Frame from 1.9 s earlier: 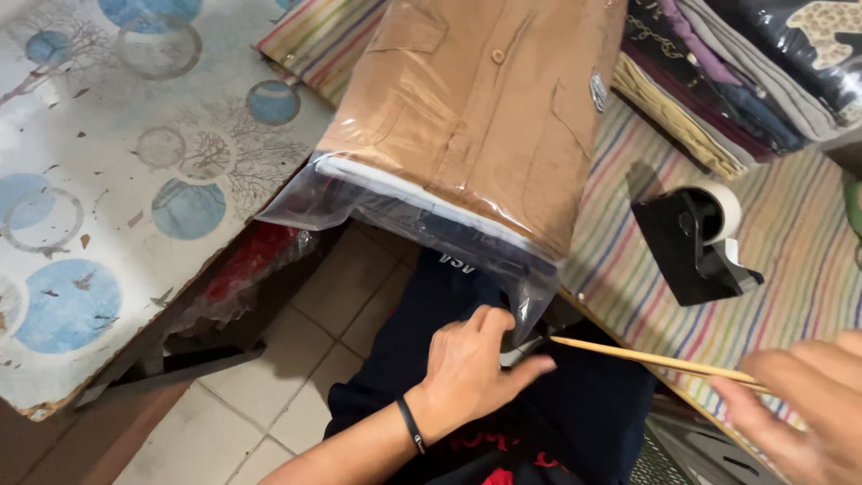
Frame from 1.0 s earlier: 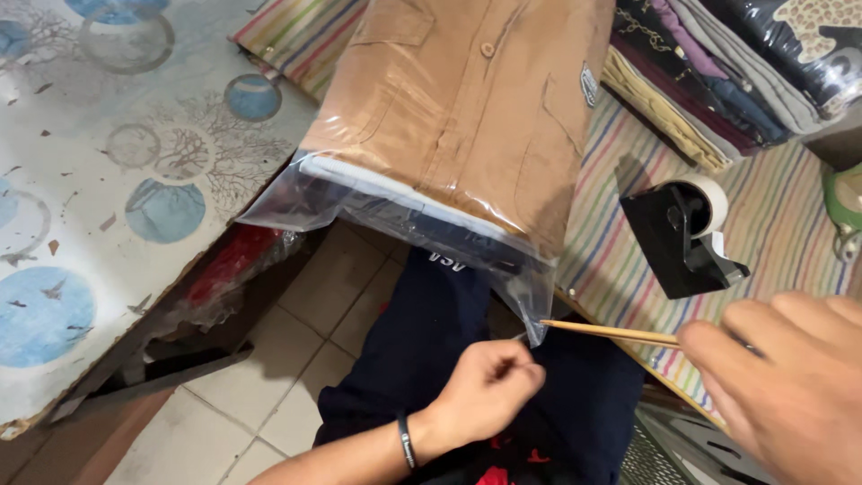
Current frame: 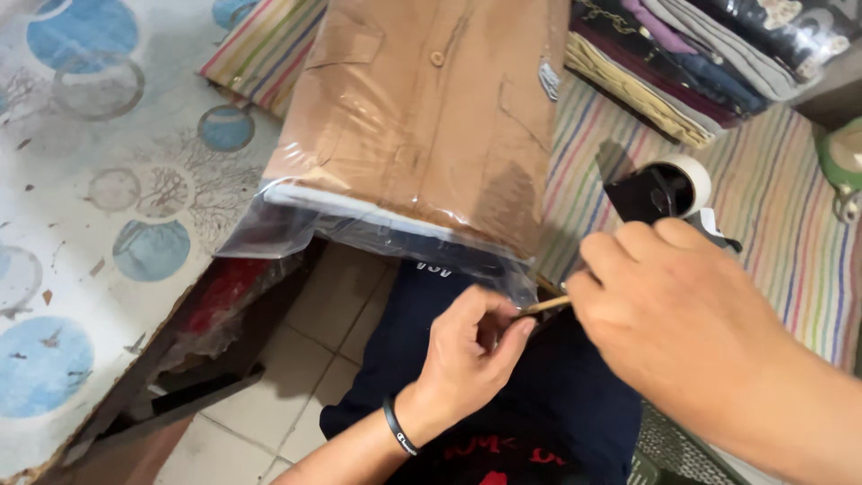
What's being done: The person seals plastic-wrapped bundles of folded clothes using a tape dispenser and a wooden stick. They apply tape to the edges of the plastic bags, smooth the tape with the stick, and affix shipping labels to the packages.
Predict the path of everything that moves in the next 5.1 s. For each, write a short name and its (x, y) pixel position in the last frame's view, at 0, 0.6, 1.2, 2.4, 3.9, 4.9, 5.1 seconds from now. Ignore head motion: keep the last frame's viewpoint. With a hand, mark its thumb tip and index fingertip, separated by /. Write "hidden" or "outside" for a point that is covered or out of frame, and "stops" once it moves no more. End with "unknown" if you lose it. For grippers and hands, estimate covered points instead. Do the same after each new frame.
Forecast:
plastic-wrapped clothes bundle with brown shirt on top: (411, 128) (456, 103) (472, 101) (534, 98) (554, 93) (579, 99) (577, 114)
split wooden stick with taped handle: (555, 303) (575, 275) (580, 271) (691, 230) (686, 235) (686, 234) (676, 237)
black tape dispenser with tape roll: (663, 199) (663, 199) (663, 199) (663, 199) (690, 259) (729, 275) (729, 275)
left hand: (527, 325)/(509, 321) (576, 292)/(567, 272) (575, 274)/(560, 261) (696, 258)/(658, 252) (687, 264)/(657, 258) (697, 254)/(670, 256) (692, 260)/(665, 259)
right hand: (612, 319)/(612, 307) (612, 286)/(616, 270) (581, 260)/(629, 250) (739, 318)/(741, 336) (727, 271)/(740, 268) (785, 313)/(768, 316) (745, 316)/(752, 332)

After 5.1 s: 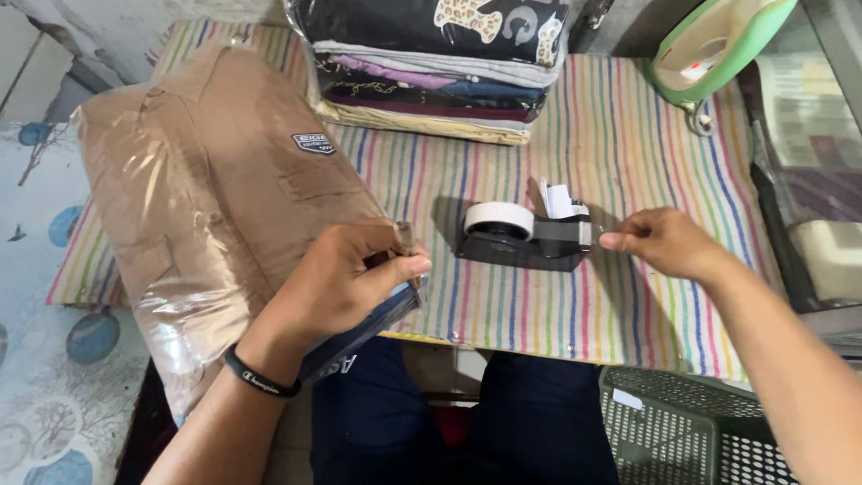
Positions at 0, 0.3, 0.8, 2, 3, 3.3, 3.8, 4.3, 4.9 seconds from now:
plastic-wrapped clothes bundle with brown shirt on top: (226, 216) (222, 211) (242, 203) (238, 220) (195, 237) (195, 237) (195, 237) (201, 230) (190, 229)
split wooden stick with taped handle: (407, 249) (417, 238) (444, 202) (473, 145) (346, 318) (259, 398) (213, 424) (184, 461) (160, 446)
left hand: (426, 263)/(416, 269) (434, 255)/(416, 265) (458, 218)/(444, 225) (281, 426)/(235, 413) (193, 476)/(186, 465) (238, 453)/(211, 443) outside (222, 482)/(213, 480) (223, 440)/(213, 427)
right hand: (608, 239)/(628, 246) (636, 245)/(638, 269) (439, 284)/(399, 330) (465, 136)/(463, 135) (353, 311)/(347, 291) (277, 388)/(267, 361) (220, 416)/(214, 392) (179, 460)/(183, 428) (141, 482)/(144, 455)

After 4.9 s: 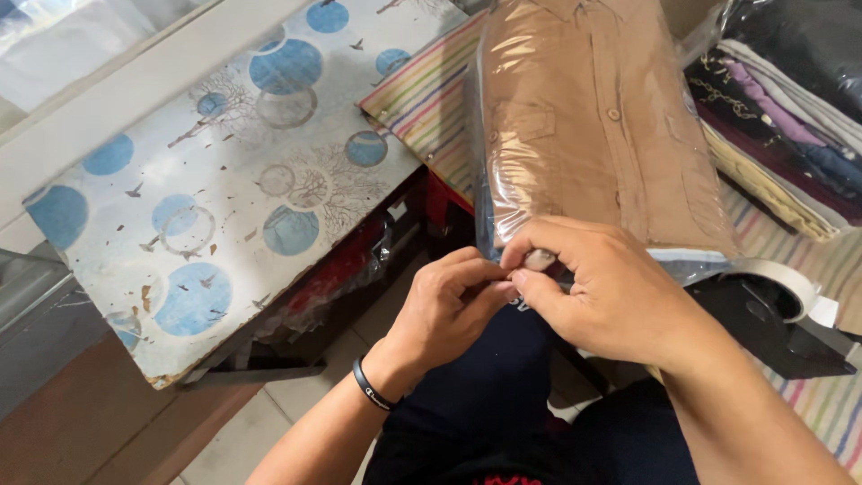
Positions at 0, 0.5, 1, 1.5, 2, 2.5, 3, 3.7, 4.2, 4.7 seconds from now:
plastic-wrapped clothes bundle with brown shirt on top: (593, 135) (598, 131) (613, 145) (638, 123) (642, 135) (649, 144) (630, 145) (649, 138) (644, 129) (640, 140)
split wooden stick with taped handle: (536, 261) (545, 244) (533, 256) (656, 327) (644, 326) (649, 300) (666, 291) (675, 285) (670, 301) (679, 294)
black tape dispenser with tape roll: (768, 317) (768, 317) (768, 317) (805, 333) (824, 353) outside outside outside (829, 348) (812, 357)
left hand: (513, 291)/(508, 277) (533, 270)/(516, 270) (550, 269)/(538, 261) (690, 333)/(671, 319) (689, 333)/(673, 322) (686, 314)/(666, 308) (704, 306)/(675, 301) (721, 302)/(687, 297) (723, 317)/(691, 313) (724, 304)/(696, 301)
right hand: (513, 273)/(510, 258) (537, 238)/(532, 229) (848, 321)/outside (831, 376)/(839, 375) outside (742, 442)/(767, 449) (621, 320)/(658, 315) (645, 382)/(639, 358) outside (845, 450)/outside

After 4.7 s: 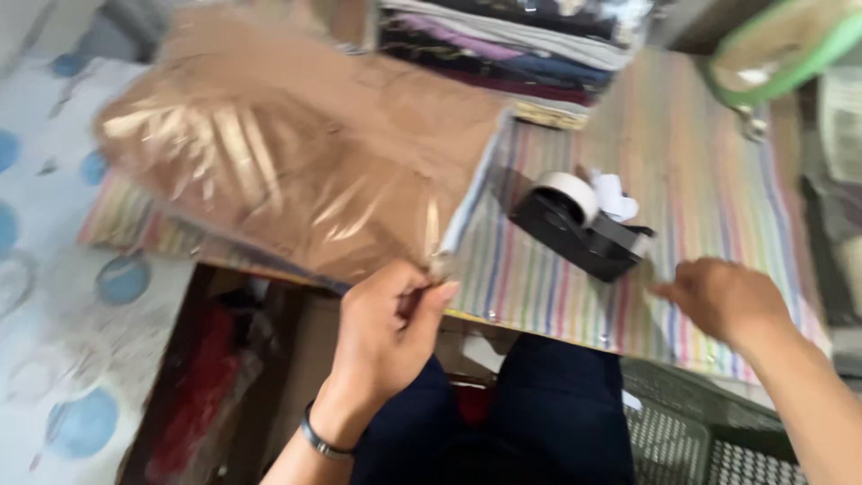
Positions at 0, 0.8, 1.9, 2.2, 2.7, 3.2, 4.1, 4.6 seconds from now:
plastic-wrapped clothes bundle with brown shirt on top: (310, 148) (327, 145) (311, 153) (259, 129) (240, 129) stops
split wooden stick with taped handle: (440, 265) (449, 239) (607, 190) (747, 246) stops
white paper label: (613, 197) (613, 197) (613, 197) (613, 197) (624, 199) (506, 281) (455, 326) (475, 342)
left hand: (447, 281)/(426, 292) (461, 267)/(437, 276) (464, 314)/(445, 273) (311, 301)/(301, 283) (410, 326)/(404, 307) (501, 274)/(511, 271) (464, 349)/(459, 325) (471, 351)/(473, 343)
right hand: (637, 289)/(671, 297) (441, 277)/(450, 269) (696, 206)/(691, 181) (770, 278)/(766, 245) (625, 214)/(640, 199) (532, 290)/(539, 284) (467, 303)/(465, 286) (482, 303)/(487, 288)

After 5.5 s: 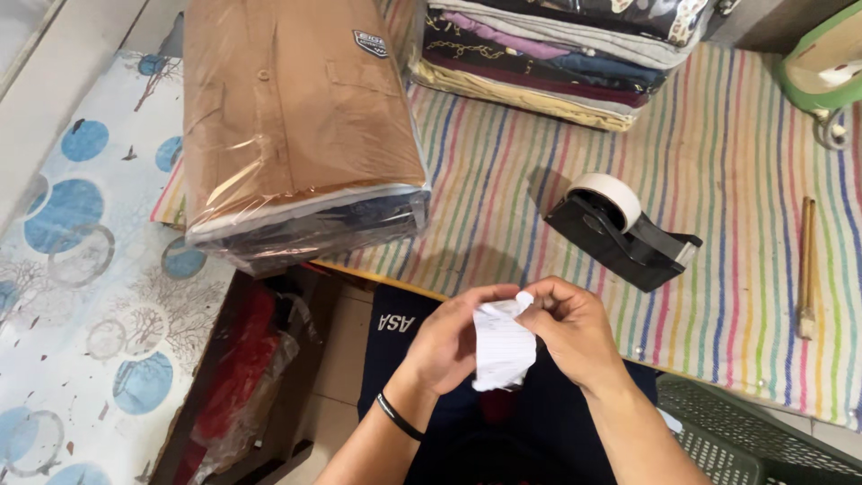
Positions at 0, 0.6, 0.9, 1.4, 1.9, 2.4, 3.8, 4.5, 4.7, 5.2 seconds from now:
white paper label: (502, 342) (468, 315) (430, 322) (457, 355) (481, 376) (464, 369) (279, 238) (332, 215) (328, 215) (303, 220)
left hand: (476, 298)/(508, 295) (448, 303)/(440, 307) (404, 302)/(403, 293) (440, 311)/(447, 313) (470, 321)/(480, 320) (460, 320)/(468, 317) (268, 220)/(241, 216) (330, 265)/(336, 277) (316, 259)/(325, 262) (315, 250)/(315, 246)
right hand: (521, 312)/(517, 304) (494, 299)/(499, 298) (463, 289)/(474, 278) (513, 282)/(517, 277) (647, 284)/(677, 239) (714, 271)/(701, 278) (308, 146)/(346, 101) (356, 258)/(356, 249) (353, 247)/(361, 254) (634, 212)/(645, 209)

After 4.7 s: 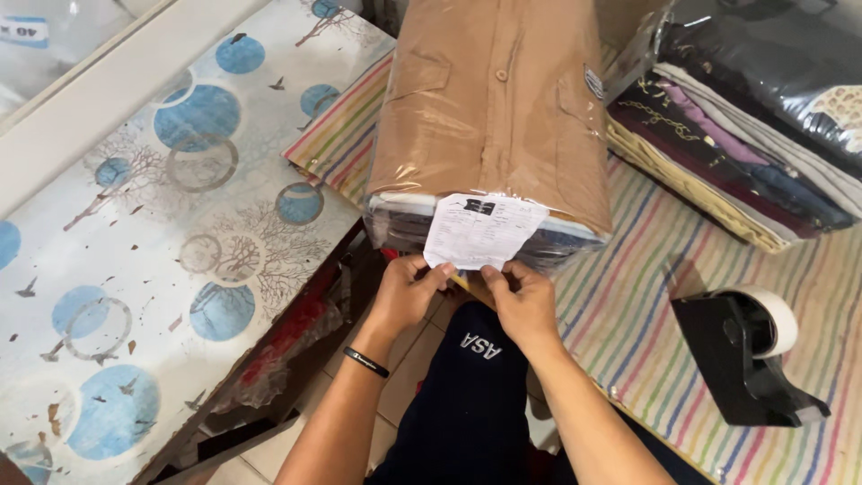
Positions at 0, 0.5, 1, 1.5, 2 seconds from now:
white paper label: (481, 230) (455, 223) (444, 233) (466, 219) (488, 223)
left hand: (449, 266)/(453, 271) (454, 257)/(452, 253) (442, 265)/(440, 269) (443, 255)/(447, 256) (450, 253)/(456, 258)
right hand: (486, 269)/(487, 278) (803, 370)/(809, 369) (851, 444)/(821, 437) (661, 448)/(669, 448) (463, 243)/(455, 261)

